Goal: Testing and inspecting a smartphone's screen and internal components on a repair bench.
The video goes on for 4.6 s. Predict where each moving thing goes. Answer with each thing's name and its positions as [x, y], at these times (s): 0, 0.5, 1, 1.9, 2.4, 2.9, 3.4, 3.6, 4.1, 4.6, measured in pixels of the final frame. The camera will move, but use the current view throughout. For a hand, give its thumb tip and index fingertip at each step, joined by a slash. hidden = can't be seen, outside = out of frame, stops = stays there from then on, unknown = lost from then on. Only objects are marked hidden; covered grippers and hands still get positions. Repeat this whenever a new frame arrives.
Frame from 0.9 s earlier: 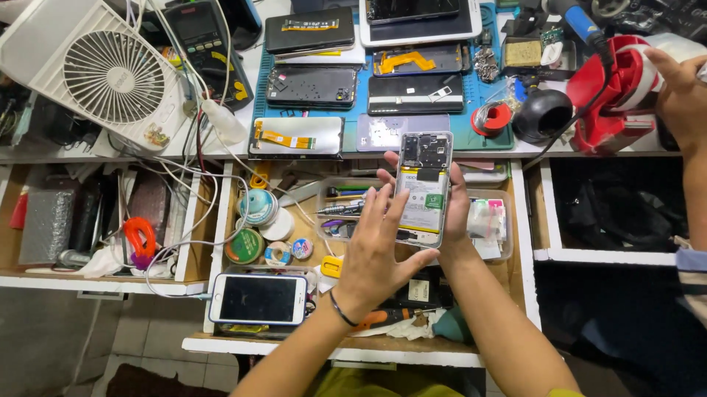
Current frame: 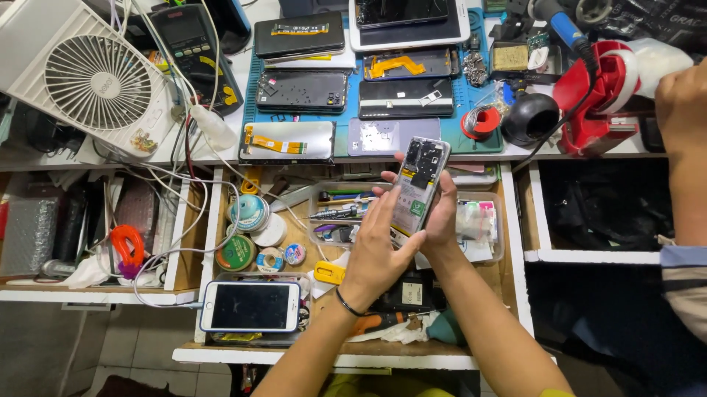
opened smartphone with exposed battery: [419, 186] [402, 194] [404, 198] [409, 186] [404, 190] [394, 196] [392, 198] [390, 202] [415, 185] [425, 179]
left hand: [426, 233]/[401, 183] [421, 189]/[423, 133] [405, 208]/[434, 139] [392, 212]/[403, 175] [391, 193]/[396, 157] [408, 167]/[425, 136] [418, 157]/[426, 148] [420, 153]/[428, 145] [422, 202]/[415, 160] [429, 238]/[432, 205]
right hand: [445, 174]/[409, 156] [425, 167]/[425, 143] [403, 185]/[418, 142] [403, 184]/[436, 145] [398, 188]/[436, 142] [384, 199]/[427, 142] [385, 198]/[429, 145] [391, 196]/[425, 148] [424, 179]/[439, 140] [453, 167]/[430, 145]

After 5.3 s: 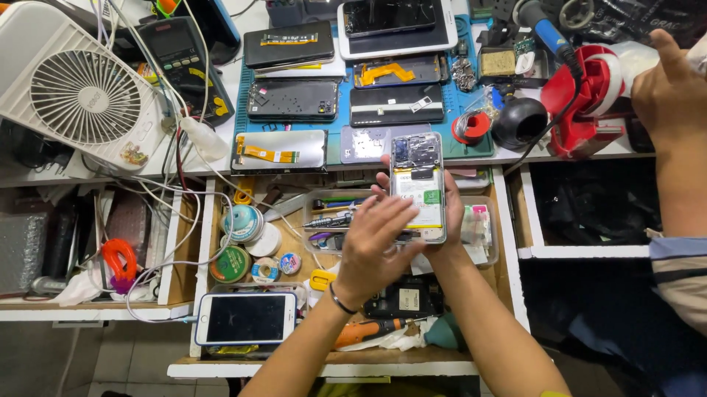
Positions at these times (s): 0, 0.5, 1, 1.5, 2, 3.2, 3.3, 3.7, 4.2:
opened smartphone with exposed battery: [418, 187] [407, 202] [404, 203] [402, 233] [411, 166] [429, 189] [431, 190] stops
left hand: [428, 243]/[421, 213] [390, 181]/[393, 140] [386, 191]/[389, 147] [355, 235]/[414, 193] [408, 216]/[376, 160] [416, 249]/[415, 230] [415, 249]/[411, 230] [414, 252]/[402, 236] [414, 248]/[413, 236]
right hand: [447, 168]/[399, 155] [432, 178]/[388, 176] [418, 182]/[378, 181] [430, 179]/[374, 196] [470, 178]/[402, 150] [472, 168]/[415, 151] [474, 167]/[409, 154] [473, 171]/[409, 158] [472, 177]/[418, 157]

